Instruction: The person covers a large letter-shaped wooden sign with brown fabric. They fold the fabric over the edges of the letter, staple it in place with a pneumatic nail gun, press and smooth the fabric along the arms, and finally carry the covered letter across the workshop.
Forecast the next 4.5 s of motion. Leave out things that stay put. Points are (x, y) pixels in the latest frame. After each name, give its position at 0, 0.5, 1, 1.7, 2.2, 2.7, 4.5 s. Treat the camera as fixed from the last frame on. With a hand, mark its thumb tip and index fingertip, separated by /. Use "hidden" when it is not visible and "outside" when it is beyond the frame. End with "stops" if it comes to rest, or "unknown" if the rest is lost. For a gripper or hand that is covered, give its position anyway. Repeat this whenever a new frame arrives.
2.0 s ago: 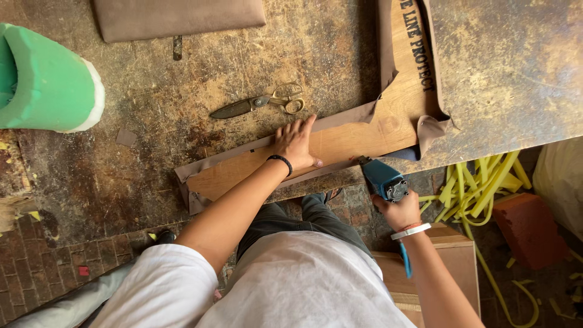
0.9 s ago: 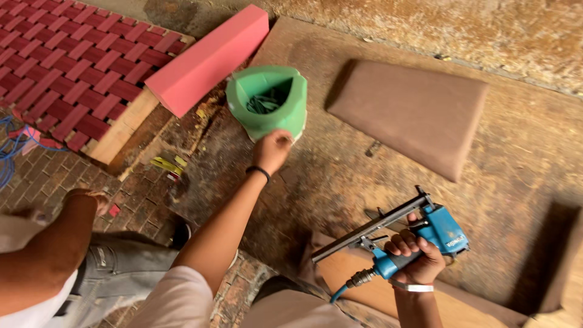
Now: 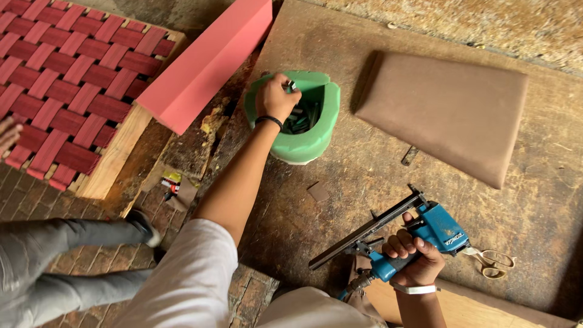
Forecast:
blue pneumatic staple gun: (424, 233) (410, 245) outside outside (540, 323) (518, 293) (349, 234)
strip of metal staples: (290, 86) (316, 106) (461, 270) outside hidden hidden hidden
left hand: (297, 89)/(288, 84) (322, 110)/(311, 103) (468, 265)/(454, 257) outside (431, 273)/(438, 282) (451, 239)/(459, 257) (221, 155)/(218, 144)
right hand: (420, 240)/(405, 217) (409, 248)/(394, 224) outside/(484, 299) outside (513, 300)/(494, 281) (498, 294)/(474, 269) (351, 253)/(355, 237)

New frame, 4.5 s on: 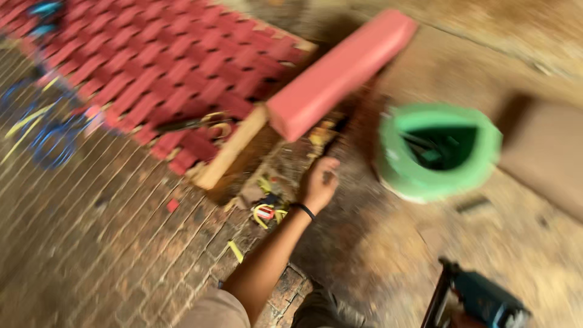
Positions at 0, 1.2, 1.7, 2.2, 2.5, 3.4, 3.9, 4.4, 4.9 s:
L-shaped wooden letter with brown fabric: hidden outside outside outside outside outside outside outside (576, 321)
blue pneumatic staple gun: (478, 299) outside outside outside outside outside outside outside outside
left hand: (330, 175)/(330, 163) outside outside outside outside outside outside outside outside
right hand: (469, 319)/(473, 300) outside outside outside outside outside outside outside outside

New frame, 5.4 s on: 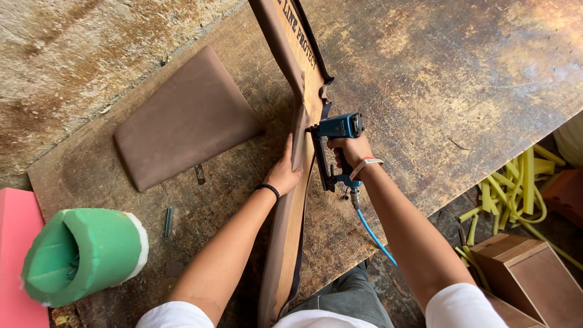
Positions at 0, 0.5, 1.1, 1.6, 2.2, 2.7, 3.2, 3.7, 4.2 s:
L-shaped wooden letter with brown fabric: (302, 146) (303, 151) (300, 150) (313, 150) (318, 152) (315, 141) (301, 139) (295, 140) (296, 143)
blue pneumatic staple gun: (337, 141) (330, 176) (363, 175) (364, 177) (364, 177) (364, 177) (358, 165) (323, 177) (313, 212)
left hand: (300, 171)/(287, 133) (300, 177)/(286, 132) (309, 164)/(287, 125) (328, 154)/(301, 122) (309, 217)/(299, 186) (312, 198)/(295, 170) (292, 198)/(283, 162) (285, 199)/(276, 162) (285, 209)/(274, 162)
right hand: (330, 144)/(335, 145) (323, 180)/(329, 182) (336, 187)/(347, 170) (314, 202)/(311, 205) (330, 190)/(324, 195) (318, 176)/(310, 182) (351, 179)/(362, 149) (316, 181)/(319, 181) (308, 213)/(312, 216)

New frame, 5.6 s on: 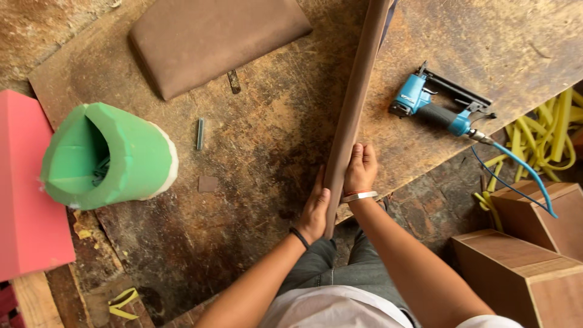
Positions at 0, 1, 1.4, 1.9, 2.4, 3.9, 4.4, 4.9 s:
L-shaped wooden letter with brown fabric: (358, 91) (346, 53) (340, 59) (341, 64) (342, 81) (355, 46) (352, 58) (397, 97)
blue pneumatic staple gun: (435, 103) (425, 90) (369, 117) (354, 145) (356, 182) (463, 84) stops
left hand: (328, 188)/(323, 165) (320, 161)/(306, 121) (310, 157)/(299, 116) (316, 154)/(302, 111) (310, 160)/(310, 135) (339, 184)/(326, 138) (287, 180)/(276, 161) (339, 156)/(326, 130)
right hand: (361, 142)/(353, 150) (395, 114)/(420, 77) (360, 128)/(365, 122) (346, 154)/(360, 146) (355, 187)/(368, 178) (373, 57)/(341, 50) (356, 66)/(347, 43) (373, 60)/(393, 37)

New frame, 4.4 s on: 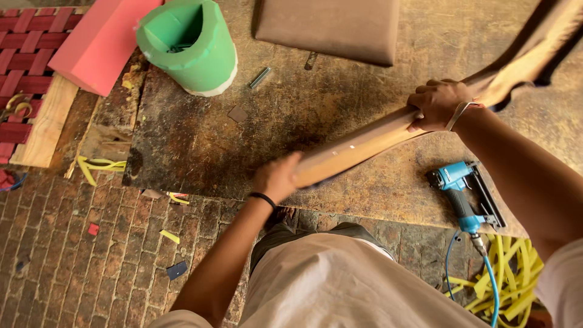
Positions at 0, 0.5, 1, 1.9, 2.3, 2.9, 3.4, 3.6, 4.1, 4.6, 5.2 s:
L-shaped wooden letter with brown fabric: (410, 123) (422, 171) (368, 161) (361, 175) (369, 157) (372, 160) (336, 178) (340, 173) (345, 158) stops
blue pneumatic staple gun: (465, 190) (465, 190) (465, 190) (465, 190) (465, 190) (465, 190) (465, 190) (473, 211) (459, 83) (440, 87) (432, 97)
left hand: (297, 174)/(299, 154) (349, 183)/(352, 159) (350, 190)/(364, 153) (372, 180)/(369, 133) (385, 144)/(377, 120) (427, 92)/(424, 67) (387, 112)/(392, 74) (387, 109)/(395, 69) (386, 107)/(396, 67) (384, 108)/(394, 66) (380, 112)/(391, 68)
right hand: (409, 131)/(415, 110) (424, 132)/(450, 128) (398, 153)/(379, 152) (412, 137)/(395, 139) (425, 85)/(413, 87) (427, 98)/(416, 99) (411, 176)/(423, 181) (426, 230)/(473, 219) (432, 106)/(451, 106) (421, 110)/(434, 116) (416, 118)/(424, 121)

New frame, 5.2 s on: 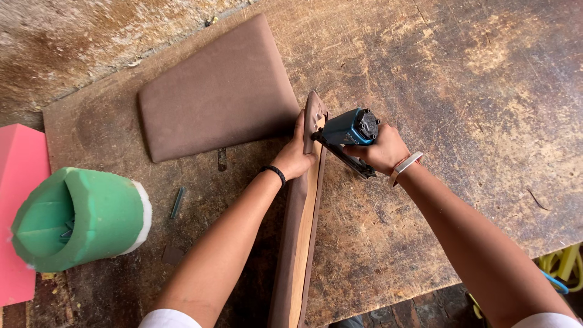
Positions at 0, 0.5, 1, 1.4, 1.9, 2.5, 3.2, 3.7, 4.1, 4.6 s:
L-shaped wooden letter with brown fabric: (299, 223) (301, 228) (317, 233) (323, 231) (318, 238) (307, 241) (303, 240) (304, 243) (310, 244) (325, 246)
blue pneumatic staple gun: (349, 134) (379, 163) (388, 180) (388, 180) (388, 180) (365, 156) (352, 174) (358, 184) (392, 200) (392, 200)
left hand: (313, 157)/(300, 109) (327, 157)/(302, 109) (315, 160)/(318, 137) (323, 203)/(314, 174) (331, 182)/(314, 151) (318, 191)/(303, 149) (316, 192)/(300, 148) (321, 202)/(300, 150) (331, 185)/(307, 149) (313, 229)/(319, 214)
right hand: (348, 153)/(359, 148) (362, 175)/(374, 148) (336, 161)/(333, 174) (346, 170)/(338, 180) (337, 169)/(329, 175) (363, 175)/(379, 159) (347, 188)/(359, 184) (355, 201)/(372, 196) (327, 213)/(326, 218) (342, 197)/(335, 209)

